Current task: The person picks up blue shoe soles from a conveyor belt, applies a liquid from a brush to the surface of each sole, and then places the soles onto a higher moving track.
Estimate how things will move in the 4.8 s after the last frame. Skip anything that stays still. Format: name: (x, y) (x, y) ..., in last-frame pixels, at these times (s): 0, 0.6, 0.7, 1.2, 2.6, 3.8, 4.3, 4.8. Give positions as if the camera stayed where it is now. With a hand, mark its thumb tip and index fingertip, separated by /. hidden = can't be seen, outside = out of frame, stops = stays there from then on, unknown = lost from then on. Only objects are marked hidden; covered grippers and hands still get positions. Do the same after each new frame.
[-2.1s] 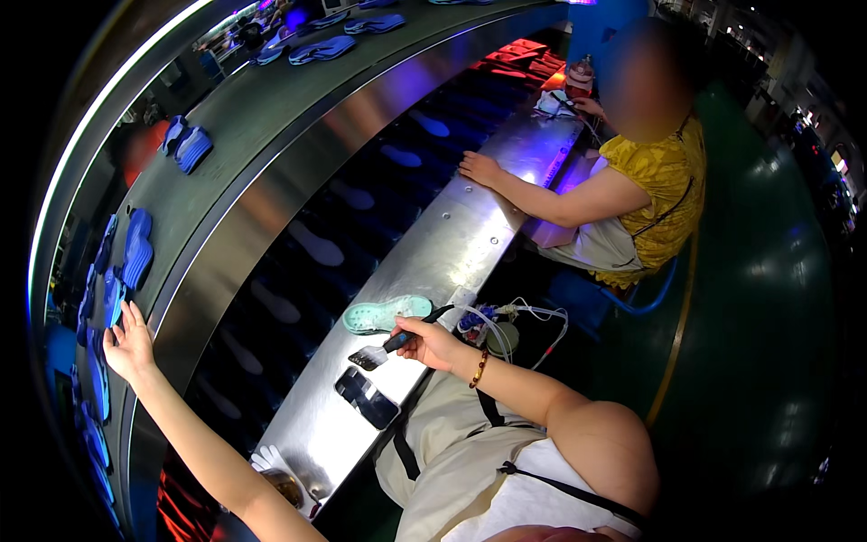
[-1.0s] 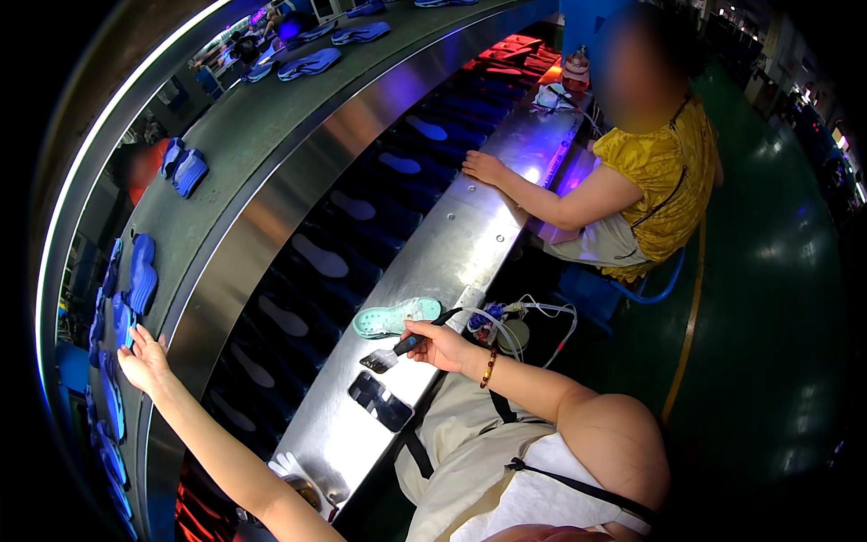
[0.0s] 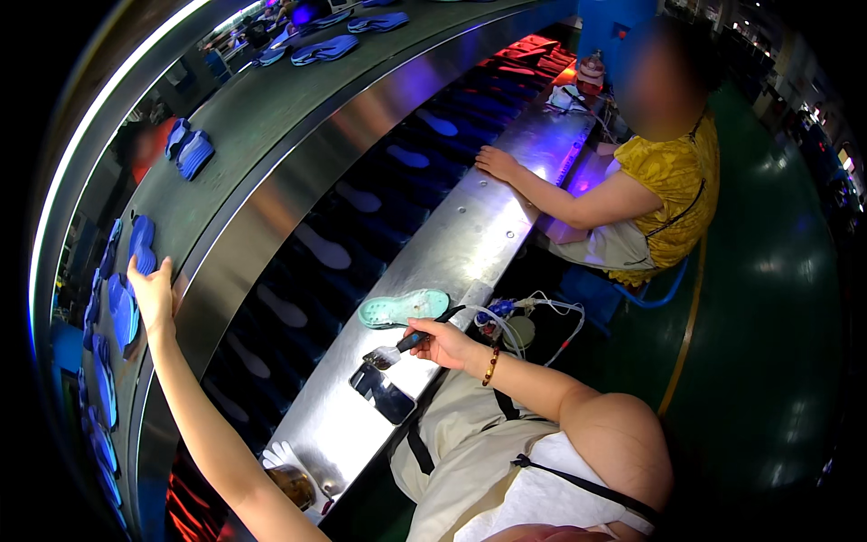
black-handled glue brush with tube: (404, 346) (419, 341) (417, 339) (424, 328) (407, 323) stops
blue shoe sole: (142, 247) (132, 259) (131, 257) (146, 281) (345, 425) stops
left hand: (158, 258)/(138, 259) (167, 250)/(138, 254) (165, 253)/(136, 261) (165, 266)/(154, 275) (328, 434)/(348, 411) (332, 434)/(349, 409) (339, 435)/(350, 408) (339, 435)/(350, 408)
right hand: (412, 320)/(409, 333) (428, 315)/(425, 328) (427, 314)/(423, 328) (436, 301)/(432, 314) (409, 324)/(404, 318) (409, 324)/(404, 318) unknown

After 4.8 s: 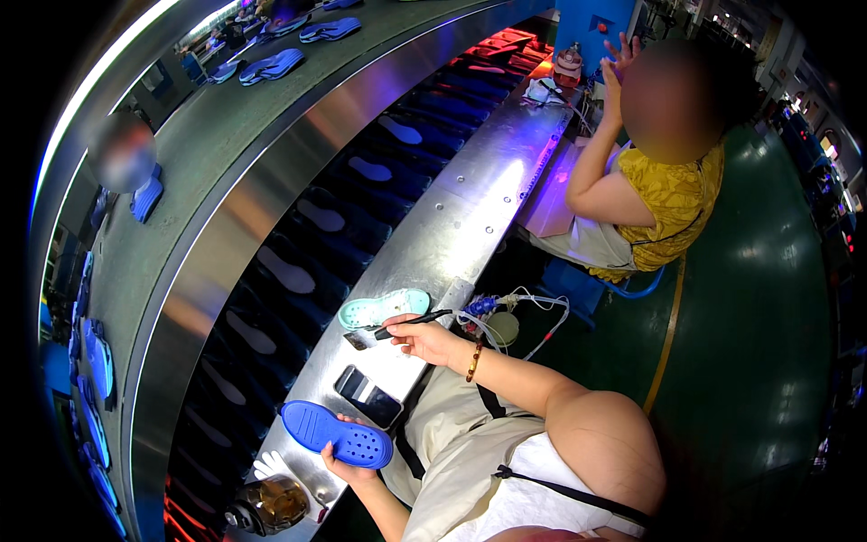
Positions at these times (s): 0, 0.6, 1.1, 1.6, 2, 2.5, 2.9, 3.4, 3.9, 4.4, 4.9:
black-handled glue brush with tube: (387, 332) (388, 331) (378, 345) (336, 340) (360, 398) (358, 390) (372, 399) (364, 384) (365, 374) (395, 431) (380, 395)
blue shoe sole: (337, 435) (337, 434) (335, 391) (353, 390) (333, 395) (346, 394) (327, 399) (317, 399) (307, 402) (288, 413) (292, 405)
left hand: (330, 446)/(338, 417) (331, 447)/(339, 416) (296, 416)/(337, 371) (310, 410)/(347, 362) (300, 414)/(324, 373) (300, 415)/(332, 366) (284, 426)/(313, 374) (273, 427)/(296, 376) (269, 430)/(298, 373) (255, 439)/(284, 381) (253, 437)/(285, 378)
right hand: (392, 330)/(386, 325) (393, 329)/(387, 324) (388, 336)/(373, 331) (338, 336)/(331, 332) (356, 406)/(344, 400) (358, 399)/(348, 395) (363, 399)/(355, 397) (358, 406)/(352, 403) (363, 388)/(357, 386) (399, 418)/(386, 416) (389, 402)/(378, 399)

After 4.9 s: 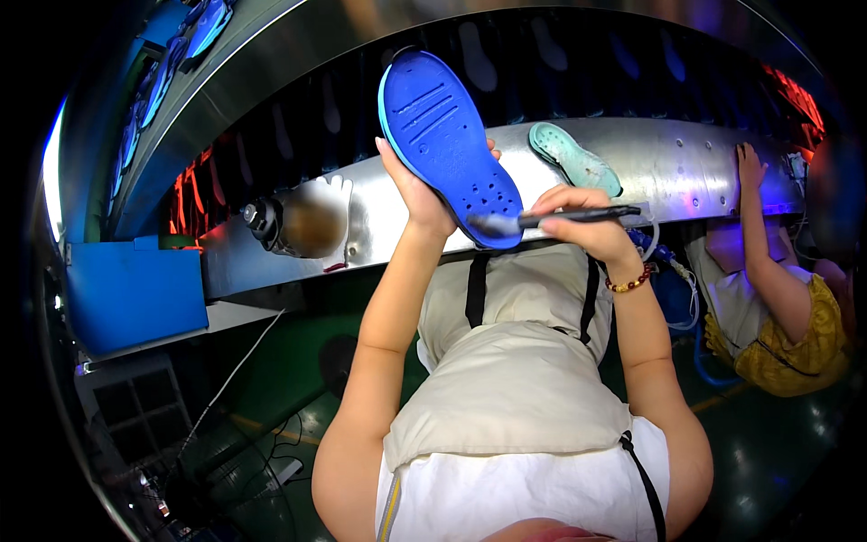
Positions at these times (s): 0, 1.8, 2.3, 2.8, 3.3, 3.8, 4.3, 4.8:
black-handled glue brush with tube: (545, 220) (573, 239) (544, 268) (552, 234) (544, 209) (527, 261) (543, 282) (558, 240)
blue shoe sole: (450, 149) (490, 209) (479, 192) (452, 187) (476, 136) (479, 135) (488, 136) (531, 209)
left hand: (373, 144)/(469, 121) (384, 165)/(445, 172) (413, 162)/(487, 148) (374, 159)/(459, 133) (415, 152)/(470, 126) (422, 153)/(473, 127) (429, 148)/(485, 131) (489, 192)/(513, 199)
right hand: (547, 234)/(538, 220) (581, 261)/(568, 234) (529, 263)/(526, 254) (540, 255)/(533, 235) (551, 218)/(544, 204) (529, 258)/(527, 241) (535, 296)/(525, 283) (558, 269)/(543, 254)

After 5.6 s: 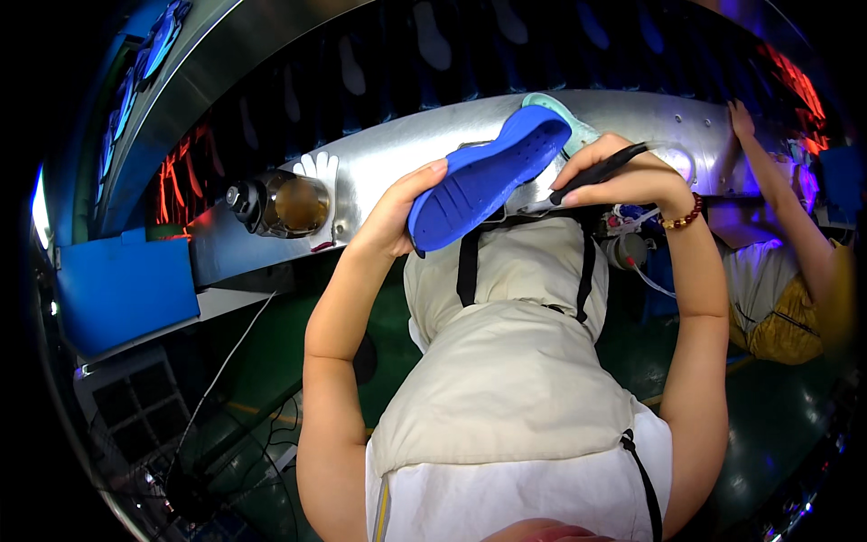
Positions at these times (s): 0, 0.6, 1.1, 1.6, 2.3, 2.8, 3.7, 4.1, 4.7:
black-handled glue brush with tube: (580, 183) (518, 141) (546, 120) (584, 175) (566, 167) (596, 156) (602, 143) (555, 119) (546, 221)
blue shoe sole: (489, 179) (484, 166) (478, 154) outside hidden hidden hidden hidden hidden
blue shoe sole: (171, 28) (171, 28) (171, 28) (171, 28) (171, 28) outside (472, 165) (506, 166) (465, 164)
left hand: (446, 159)/(472, 161) (467, 153)/(488, 145) (443, 149)/(473, 144) (210, 73)/(296, 6) outside outside (425, 148)/(492, 145) (443, 141)/(525, 139) (403, 150)/(484, 134)
right hand: (571, 201)/(558, 188) (497, 127)/(508, 148) (534, 119)/(531, 118) (613, 157)/(599, 162) (591, 155)/(576, 159) (616, 156)/(603, 146) (610, 148)/(603, 133) (558, 120)/(550, 109) (535, 225)/(525, 210)

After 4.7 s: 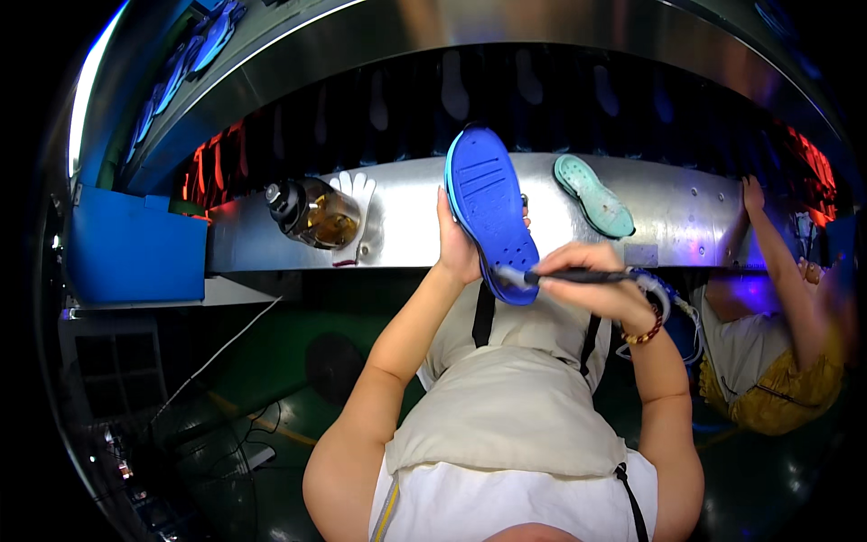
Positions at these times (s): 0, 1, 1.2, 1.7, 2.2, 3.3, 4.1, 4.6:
black-handled glue brush with tube: (558, 276) (578, 281) (559, 253) (514, 259) (511, 258) (505, 259) (527, 246) (529, 247)
blue shoe sole: (492, 214) (505, 209) (499, 222) (462, 242) (457, 246) (456, 251) (471, 220) (460, 175)
left hand: (438, 191)/(513, 188) (442, 186)/(536, 186) (440, 199)/(512, 188) (418, 222)/(473, 218) (414, 228)/(468, 225) (418, 230)/(470, 227) (417, 193)/(483, 189) (382, 169)/(494, 154)
right hand: (548, 278)/(541, 264) (579, 275)/(574, 261) (556, 256)/(554, 248) (503, 260)/(496, 253) (494, 260)/(488, 254) (490, 261)/(485, 254) (514, 248)/(509, 239) (529, 260)/(524, 240)

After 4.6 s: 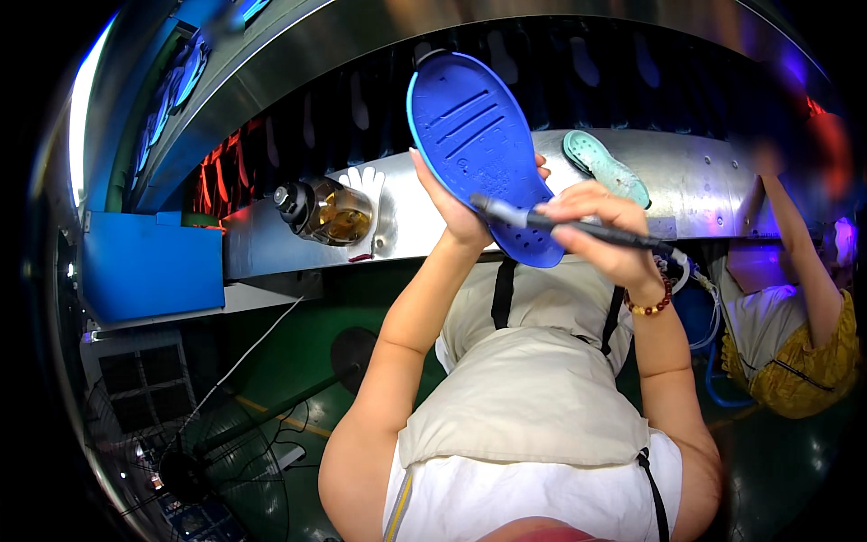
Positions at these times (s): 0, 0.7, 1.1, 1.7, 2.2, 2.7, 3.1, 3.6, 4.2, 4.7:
black-handled glue brush with tube: (558, 225) (577, 256) (581, 227) (578, 264) (611, 238) (606, 255) (580, 199) (557, 224) (582, 225) (590, 219)
blue shoe sole: (481, 156) (463, 146) (475, 146) (566, 185) (545, 212) (515, 196) (522, 204) (499, 186) (481, 140) (481, 142)
left hand: (401, 155)/(514, 132) (378, 146)/(484, 107) (394, 134)/(497, 108) (519, 180)/(548, 188) (507, 187)/(534, 200) (429, 157)/(483, 171) (464, 158)/(539, 163) (426, 149)/(514, 135) (391, 122)/(484, 90) (395, 107)/(493, 85)
right hand: (559, 239)/(553, 218) (581, 268)/(571, 246) (592, 238)/(580, 222) (576, 279)/(564, 259) (607, 260)/(597, 245) (604, 269)/(596, 250) (566, 206)/(562, 193) (550, 237)/(543, 221) (578, 240)/(569, 223) (599, 236)/(592, 219)

